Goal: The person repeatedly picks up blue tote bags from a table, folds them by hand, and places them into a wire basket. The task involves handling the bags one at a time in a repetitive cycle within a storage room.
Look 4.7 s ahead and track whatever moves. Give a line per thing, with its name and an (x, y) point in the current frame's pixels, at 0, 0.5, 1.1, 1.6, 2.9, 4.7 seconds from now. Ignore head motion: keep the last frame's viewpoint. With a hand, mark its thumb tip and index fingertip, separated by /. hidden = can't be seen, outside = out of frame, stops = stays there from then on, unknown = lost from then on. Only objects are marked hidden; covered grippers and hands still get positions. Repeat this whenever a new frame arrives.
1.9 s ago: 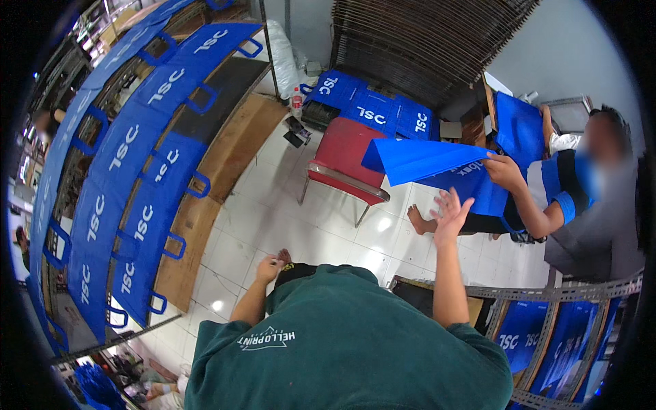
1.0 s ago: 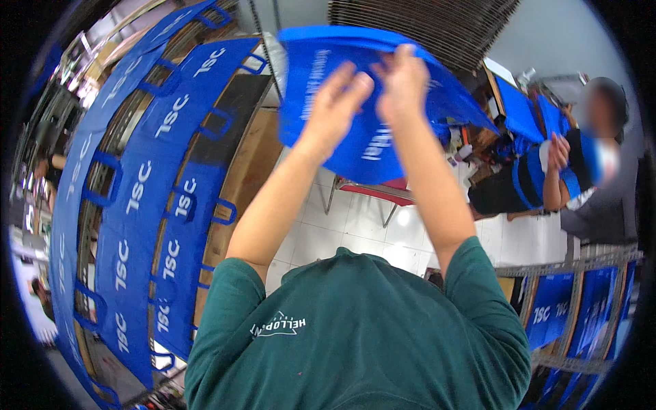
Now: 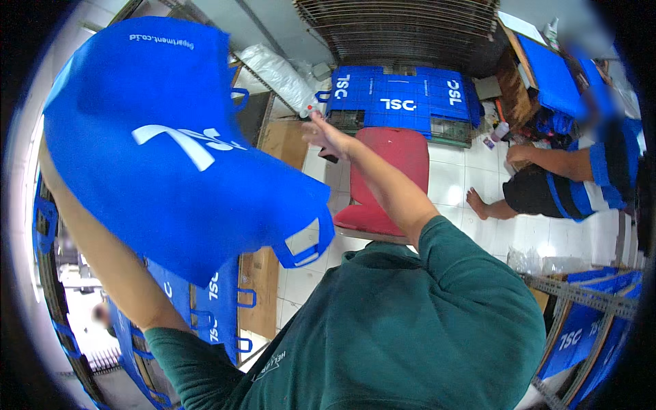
blue DSL tote bag: (169, 149) (209, 184) (311, 189) (290, 168) (242, 199) (230, 177)
left hand: (61, 123)/(72, 110) (89, 223)/(105, 200) (271, 236)/(271, 228) (261, 215)/(260, 206) (232, 207)/(228, 208) (326, 260)/(320, 257)
right hand: (316, 112)/(305, 127) (350, 165)/(322, 137) (370, 138)/(351, 131) (355, 113)/(335, 102) (252, 138)/(246, 130) (351, 184)/(346, 179)

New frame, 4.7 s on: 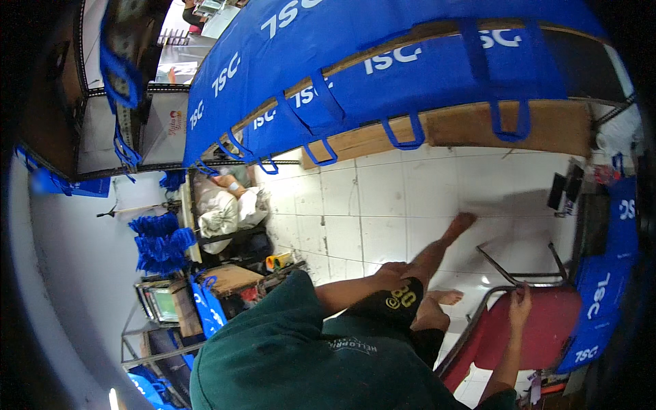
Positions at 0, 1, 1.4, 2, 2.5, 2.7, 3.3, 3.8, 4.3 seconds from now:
left hand: (409, 283)/(414, 263) (382, 310)/(387, 287) (387, 300)/(389, 277) (350, 287)/(350, 270) (326, 276)/(329, 265) (323, 277)/(322, 267) (373, 265)/(377, 253) outside (441, 409)/(449, 401)
right hand: (516, 294)/(525, 282) (467, 409)/(479, 402) (493, 391)/(503, 382) (470, 401)/(481, 391) (492, 375)/(506, 371) (455, 400)/(471, 400) outside outside outside

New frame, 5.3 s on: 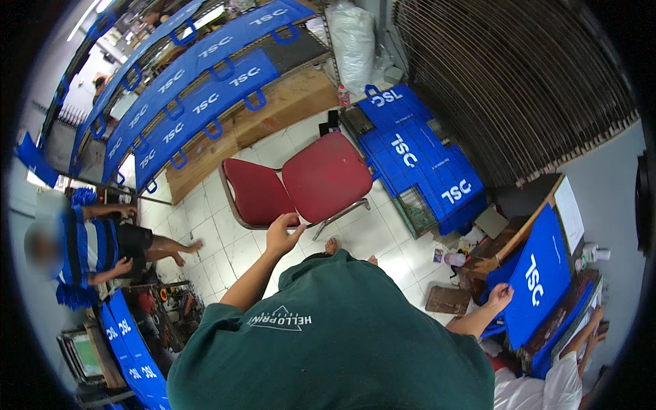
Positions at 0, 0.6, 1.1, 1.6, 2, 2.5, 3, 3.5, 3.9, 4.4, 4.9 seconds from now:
blue DSL tote bag: (535, 277) (550, 240) (448, 129) (341, 70) (337, 85) (337, 107) (305, 68) (291, 60) (295, 62) (297, 48) (297, 48)
left hand: (296, 223)/(290, 214) (244, 202)/(227, 200) (217, 202)/(198, 202) (382, 51)/(380, 49) (313, 46)/(309, 45) (290, 110)/(290, 112) (276, 79)/(273, 83) (270, 70)/(259, 70) (276, 74)/(269, 73) (284, 180)/(277, 173) (299, 183)/(288, 175)
right hand: (511, 288)/(509, 286) (575, 252)/(576, 247) (484, 149)/(491, 141) (367, 107)/(374, 94) (426, 101)/(403, 105) (385, 88)/(373, 84) (353, 51)/(348, 45) (323, 41)/(322, 38) (328, 49)/(325, 43) (367, 164)/(365, 162) (336, 219)/(340, 213)

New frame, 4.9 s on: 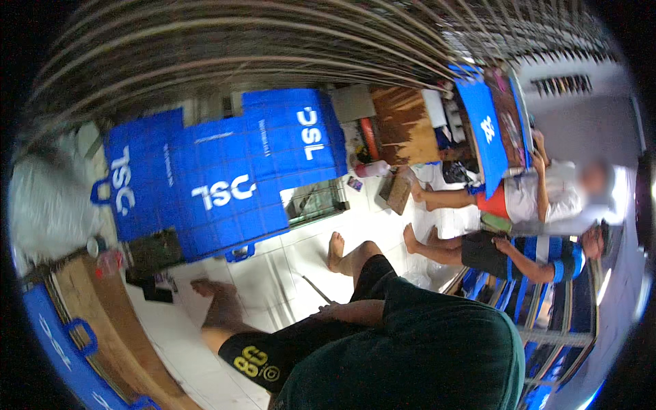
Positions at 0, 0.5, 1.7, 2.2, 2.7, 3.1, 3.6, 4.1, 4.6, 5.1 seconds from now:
blue DSL tote bag: (483, 129) (483, 129) (490, 136) (484, 199) (420, 240) (342, 285) (334, 283) (331, 282) (269, 245) (221, 174)
left hand: (270, 365)/(251, 373) (241, 322)/(219, 323) (270, 277)/(251, 264) (504, 215)/(496, 204) (451, 294)/(448, 249) (323, 346)/(308, 298) (264, 333)/(259, 304) (269, 330)/(262, 295) (203, 320)/(179, 270) (182, 233)/(168, 223)
right hand: (326, 326)/(311, 316) (317, 304)/(308, 294) (494, 182)/(491, 179) (470, 246)/(472, 234) (440, 286)/(427, 269) (395, 282)/(394, 259) (406, 271)/(399, 250) (421, 263)/(407, 240) (381, 220)/(365, 186) (294, 202)/(290, 190)

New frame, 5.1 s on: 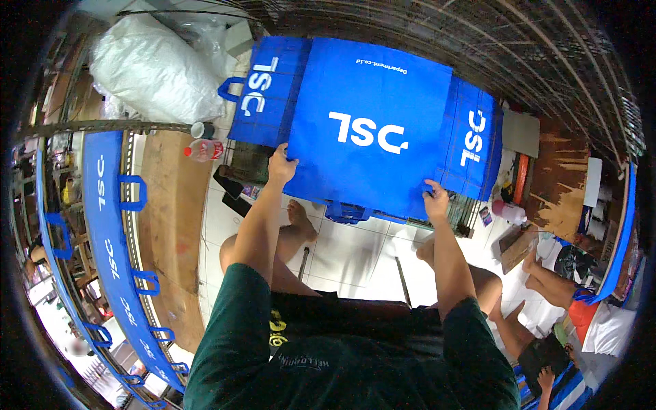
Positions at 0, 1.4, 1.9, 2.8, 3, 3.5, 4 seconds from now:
blue DSL tote bag: (367, 128) (369, 146) (369, 147) (375, 147) stops
left hand: (296, 163)/(287, 146) (295, 174)/(292, 168) (295, 174)/(290, 168) (353, 162)/(344, 159) (366, 190)/(359, 184) (452, 267)/(443, 251) (472, 290)/(501, 299)
right hand: (426, 197)/(428, 183) (419, 216)/(421, 203) (418, 214)/(422, 202) (581, 337)/(582, 319) (593, 337)/(592, 310) (601, 328)/(602, 326) unknown

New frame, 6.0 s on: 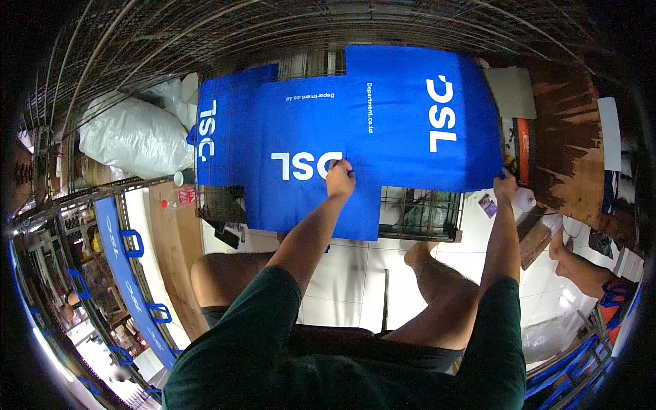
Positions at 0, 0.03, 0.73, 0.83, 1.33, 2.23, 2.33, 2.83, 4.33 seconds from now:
left hand: (351, 174)/(348, 168) (351, 175)/(348, 170) (353, 178)/(341, 176) (353, 178)/(342, 177) (355, 176)/(344, 177) (355, 177)/(343, 180) (356, 188)/(343, 191) (341, 271)/(329, 265) unknown
right hand: (498, 179)/(502, 169) (498, 179)/(502, 168) (500, 185)/(504, 175) (499, 184)/(503, 174) (498, 183)/(503, 176) (507, 184)/(514, 177) (518, 192)/(525, 184) unknown

